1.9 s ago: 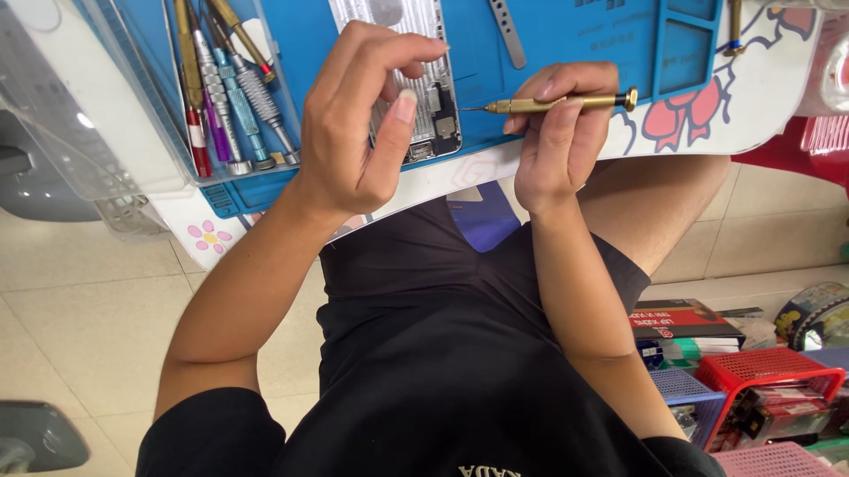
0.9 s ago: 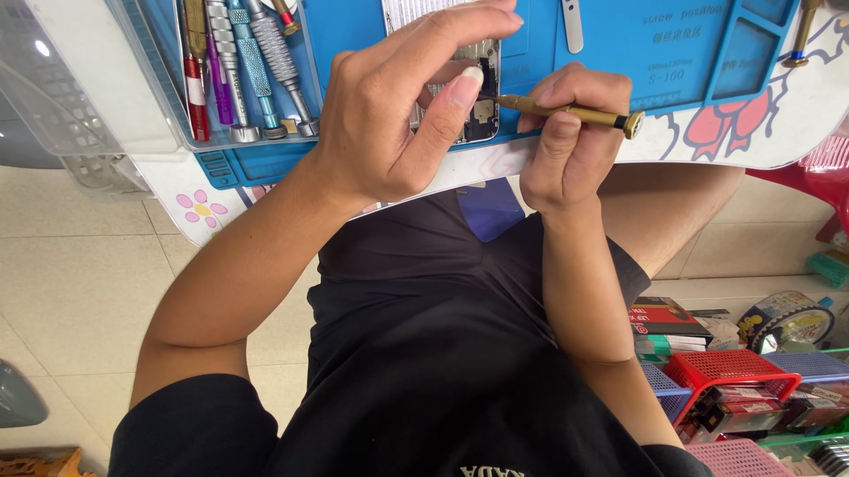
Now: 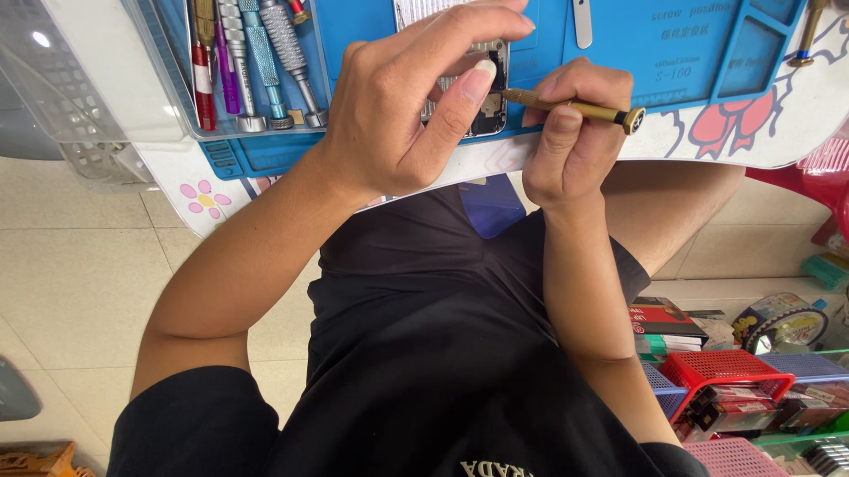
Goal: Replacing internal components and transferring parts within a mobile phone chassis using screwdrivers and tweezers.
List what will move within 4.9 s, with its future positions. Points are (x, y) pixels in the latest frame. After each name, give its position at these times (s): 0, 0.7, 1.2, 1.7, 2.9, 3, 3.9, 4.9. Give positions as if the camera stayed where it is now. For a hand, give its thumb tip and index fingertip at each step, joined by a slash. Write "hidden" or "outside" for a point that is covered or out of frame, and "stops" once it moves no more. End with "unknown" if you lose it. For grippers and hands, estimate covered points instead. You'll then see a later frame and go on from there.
gold precision screwdriver: (570, 107) (536, 101) hidden hidden (682, 76) (686, 74) (519, 99) (650, 70)
left hand: (483, 66)/(515, 24) (454, 107)/(515, 29) (471, 128)/(501, 39) (471, 127)/(525, 17) (491, 143)/(523, 56) (479, 128)/(496, 27) (478, 82)/(458, 67) (491, 72)/(512, 10)
right hand: (562, 113)/(561, 85) (501, 107)/(520, 101) (502, 98)/(536, 98) (511, 100)/(547, 100) (645, 102)/(633, 92) (655, 97)/(651, 99) (480, 108)/(501, 111) (621, 69)/(620, 67)

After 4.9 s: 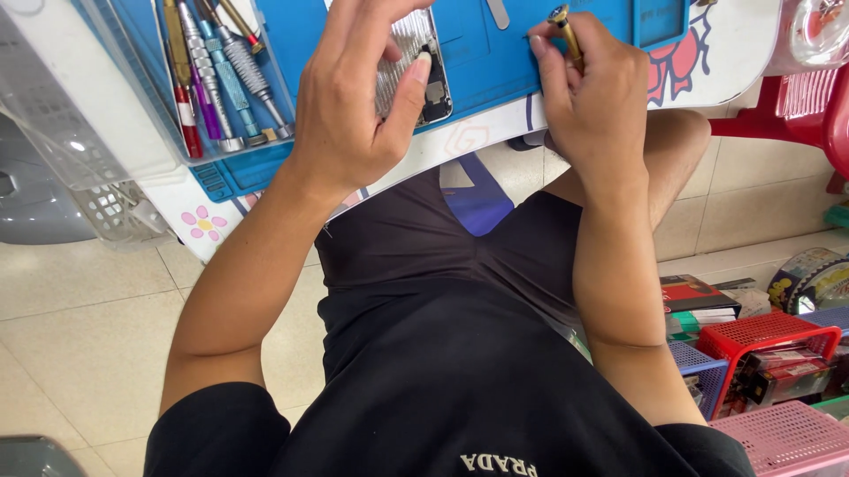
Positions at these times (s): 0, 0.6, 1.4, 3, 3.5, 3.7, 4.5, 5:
gold precision screwdriver: (570, 40) (658, 55) (617, 42) (594, 47) (577, 42) (580, 44) (588, 48) (581, 59)
left hand: (420, 65)/(419, 8) (402, 69)/(434, 41) (424, 52)/(432, 40) unknown
right hand: (545, 45)/(544, 43) (724, 44)/(638, 39) (641, 43)/(590, 29) (593, 37)/(583, 31) (572, 47)/(567, 29) (565, 48)/(561, 32) (590, 55)/(576, 35) (575, 73)/(566, 49)

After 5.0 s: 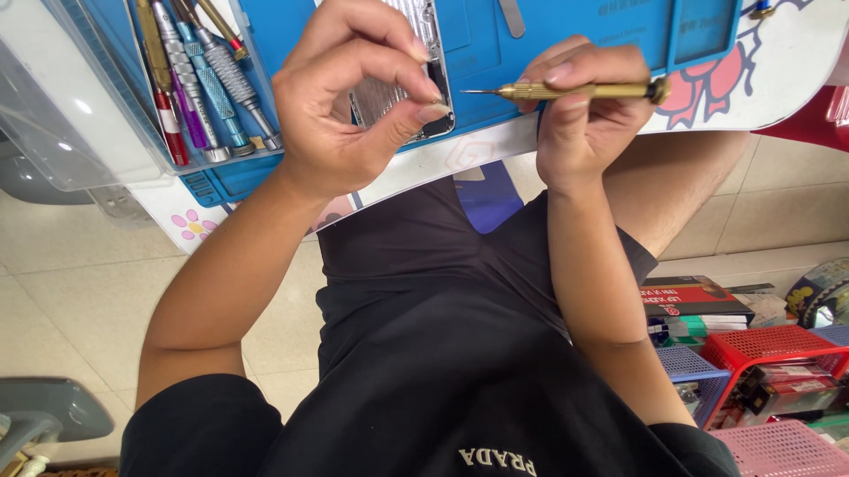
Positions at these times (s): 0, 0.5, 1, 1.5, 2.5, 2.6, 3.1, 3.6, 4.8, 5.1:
gold precision screwdriver: (573, 91) (545, 116) (539, 112) (546, 112) (554, 117) (556, 116) (557, 117) (555, 113) stops
left hand: (444, 105)/(423, 92) (417, 104)/(410, 83) (436, 113)/(427, 89) (447, 105)/(433, 86) (459, 118)/(446, 101) (459, 120)/(446, 103) (461, 120)/(447, 102) (462, 122)/(447, 103) (464, 120)/(447, 104) (465, 124)/(444, 91)
right hand: (562, 111)/(561, 75) (524, 146)/(529, 102) (519, 134)/(522, 99) (521, 132)/(527, 102) (533, 121)/(538, 105) stops

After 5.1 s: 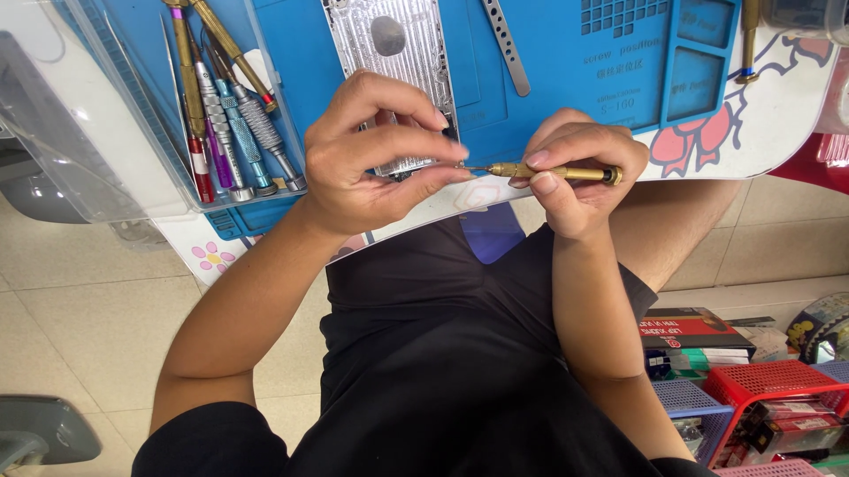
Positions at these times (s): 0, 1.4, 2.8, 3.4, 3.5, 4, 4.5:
gold precision screwdriver: (548, 172) (525, 184) (507, 195) (536, 177) (556, 168) (574, 155) (574, 157)
left hand: (470, 178)/(452, 151) (417, 122)/(435, 82) (418, 123)/(438, 89) (422, 142)/(441, 114) (446, 170)/(443, 144) (475, 176)/(467, 163) (476, 176)/(460, 170)
right hand: (531, 175)/(537, 158) (496, 192)/(495, 166) (470, 196)/(481, 175) (509, 190)/(517, 158) (535, 183)/(543, 148) (569, 164)/(567, 140) (569, 165)/(565, 141)

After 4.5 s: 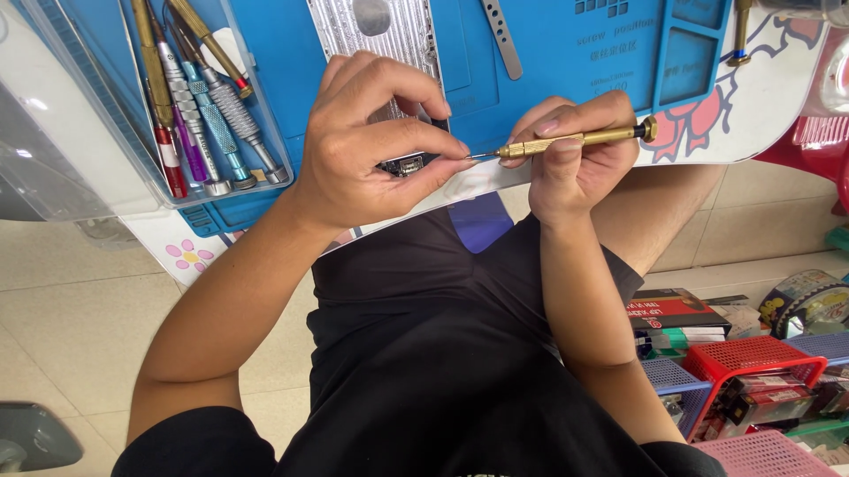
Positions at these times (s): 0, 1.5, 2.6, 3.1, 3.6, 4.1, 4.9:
gold precision screwdriver: (568, 142) (562, 145) (519, 174) (504, 178) (473, 178) (455, 183) (460, 178)
left hand: (468, 164)/(453, 158) (434, 157)/(448, 112) (404, 120)/(430, 94) (400, 113)/(414, 113) (406, 110)/(410, 113) (406, 111)/(429, 92) (412, 111)/(434, 94)
right hand: (564, 150)/(557, 126) (563, 147)/(548, 130) (493, 185)/(484, 159) (443, 183)/(454, 160) (457, 190)/(486, 177) (450, 195)/(437, 167) (443, 184)/(452, 156)

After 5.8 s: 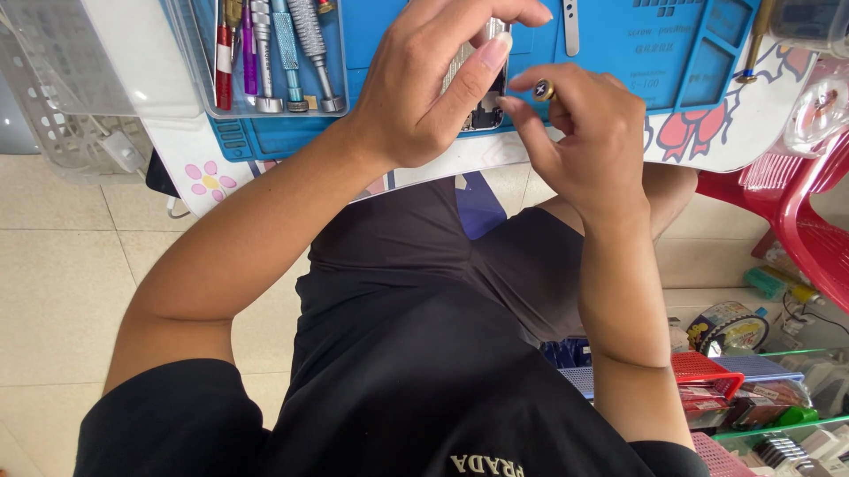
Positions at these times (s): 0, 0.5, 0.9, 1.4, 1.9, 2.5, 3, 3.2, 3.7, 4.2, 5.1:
gold precision screwdriver: (539, 93) (515, 96) (587, 106) (657, 129) (646, 100) (628, 106) (596, 102) (601, 108) (619, 104) (617, 102) (628, 101)
left hand: (492, 51)/(524, 28) (487, 53)/(514, 19) (484, 48)/(523, 18) (483, 26)/outside (494, 48)/(515, 29) (498, 44)/(517, 29) (493, 45)/(515, 31) (495, 47)/(515, 33) (499, 46)/(517, 29) (498, 51)/(522, 29) (509, 79)/(518, 52)
right hand: (506, 101)/(521, 84) (512, 101)/(521, 90) (560, 96)/(565, 95) (737, 130)/(648, 128) (696, 102)/(647, 94) (665, 108)/(626, 98) (612, 108)/(584, 90) (618, 105)/(586, 96) (644, 98)/(607, 94) (642, 100)/(608, 92) (668, 97)/(628, 91)

